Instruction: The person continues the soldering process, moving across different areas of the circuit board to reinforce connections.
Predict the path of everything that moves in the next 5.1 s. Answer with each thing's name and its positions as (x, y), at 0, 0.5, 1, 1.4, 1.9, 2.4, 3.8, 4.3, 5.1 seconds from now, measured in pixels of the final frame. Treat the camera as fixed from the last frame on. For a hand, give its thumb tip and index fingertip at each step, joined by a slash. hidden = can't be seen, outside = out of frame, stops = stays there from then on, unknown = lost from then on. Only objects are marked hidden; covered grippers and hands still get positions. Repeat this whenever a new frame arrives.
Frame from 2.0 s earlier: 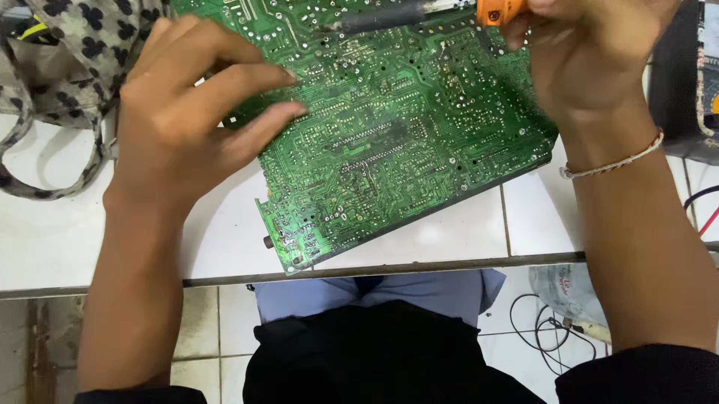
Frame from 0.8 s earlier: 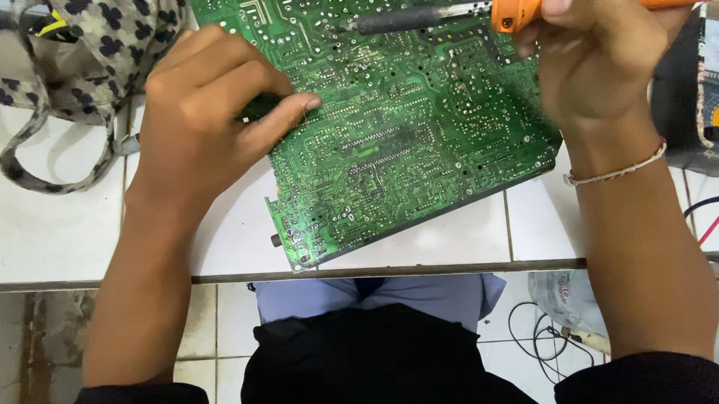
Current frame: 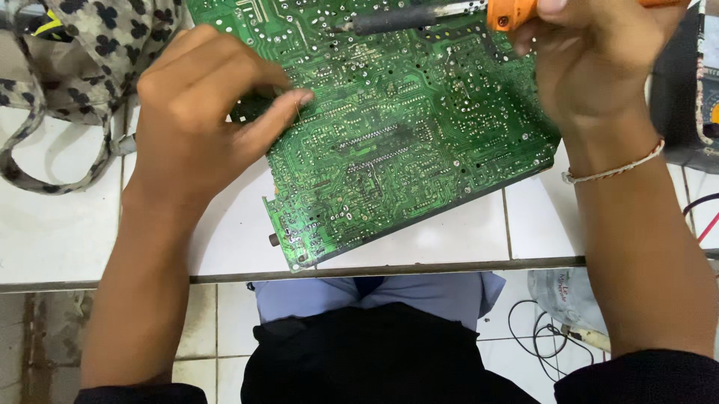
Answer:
orange soldering iron: (508, 12) (488, 22) (481, 27) (481, 25) (488, 22) (483, 27) (484, 24) (505, 14) outside
left hand: (315, 86)/(282, 93) (308, 77)/(287, 90) (306, 76)/(288, 90) (307, 76)/(290, 87) (310, 76)/(289, 87) (308, 76)/(290, 89) (304, 78)/(288, 88) stops
right hand: (549, 8)/(565, 17) (525, 17)/(538, 47) (517, 21)/(540, 25) (518, 21)/(531, 35) (518, 20)/(540, 40) (517, 23)/(534, 44) (517, 19)/(535, 26) (546, 15)/(558, 19) outside/(583, 11)

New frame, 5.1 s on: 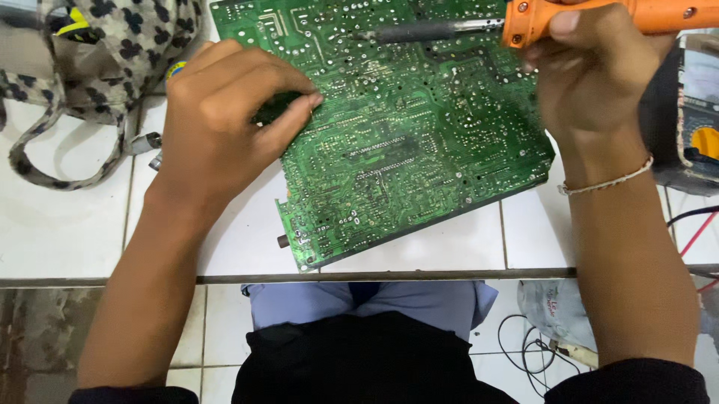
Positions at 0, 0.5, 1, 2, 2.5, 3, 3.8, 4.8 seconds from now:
orange soldering iron: (525, 22) (533, 17) (535, 17) (502, 42) (490, 48) (491, 47) (492, 46) (487, 52)
short piece of solder wire: (311, 104) (312, 102) (319, 96) stops
right hand: (568, 24)/(578, 41) (579, 19)/(573, 14) (579, 19)/(580, 16) (539, 41)/(547, 37) (523, 46)/(528, 42) (526, 47)/(529, 39) (528, 47)/(530, 37) (524, 55)/(525, 42)

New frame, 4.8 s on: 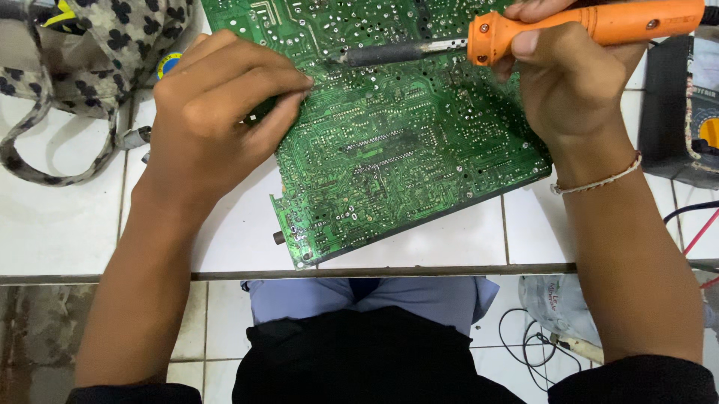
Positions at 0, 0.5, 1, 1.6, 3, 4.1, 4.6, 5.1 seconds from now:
orange soldering iron: (489, 40) (494, 39) (497, 36) (500, 33) (536, 7) stops
right hand: (528, 43)/(528, 30) (534, 38)/(537, 30) (538, 35)/(537, 31) (541, 33)/(547, 24) (586, 8)/(591, 22) (583, 6)/(587, 26) (586, 7)/(597, 19) (582, 6)/(597, 6)

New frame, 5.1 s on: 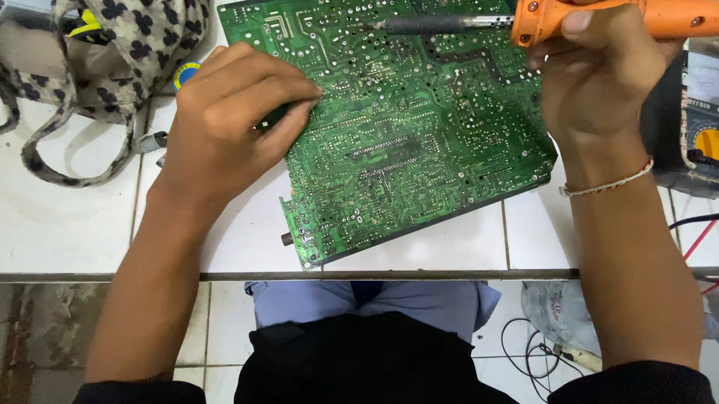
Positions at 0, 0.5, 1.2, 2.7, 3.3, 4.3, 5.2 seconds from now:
orange soldering iron: (534, 22) (532, 24) (529, 25) (500, 47) stops
short piece of solder wire: (321, 92) (321, 92) (320, 91) (320, 75) stops
left hand: (314, 89)/(316, 100) (312, 89)/(315, 101) (312, 89)/(314, 99) (313, 70)/(313, 78) (310, 71)/(310, 81) (318, 79)/(317, 79) (311, 88)/(320, 91)
right hand: (577, 24)/(591, 23) (581, 25)/(580, 34) (578, 28)/(573, 46) (534, 49)/(545, 46) (525, 52)/(539, 44) (525, 49)/(540, 35) (525, 57)/(546, 47)

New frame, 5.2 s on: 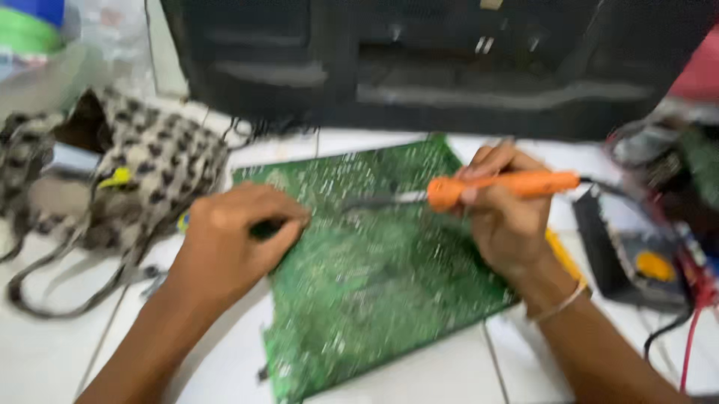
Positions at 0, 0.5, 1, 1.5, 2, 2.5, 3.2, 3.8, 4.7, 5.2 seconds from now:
orange soldering iron: (445, 194) (444, 194) (443, 195) (443, 193) (443, 194) (486, 160) stops
right hand: (466, 197)/(480, 191) (468, 195)/(475, 192) (469, 194)/(475, 189) (468, 194)/(476, 189) (469, 196)/(475, 188) (517, 164)/(523, 165) stops

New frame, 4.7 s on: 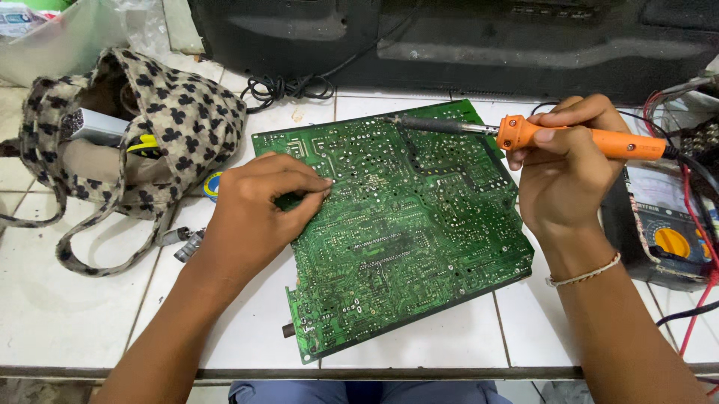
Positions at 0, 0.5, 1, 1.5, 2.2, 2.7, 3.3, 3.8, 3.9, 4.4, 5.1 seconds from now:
left hand: (328, 191)/(331, 192) (329, 192)/(332, 190) (329, 192)/(332, 191) (330, 191)/(333, 190) (328, 192)/(331, 192) (329, 191)/(332, 192) (328, 192)/(333, 189) (329, 193)/(332, 189) (326, 192)/(333, 189) (319, 191)/(332, 189) (332, 217)/(342, 209)

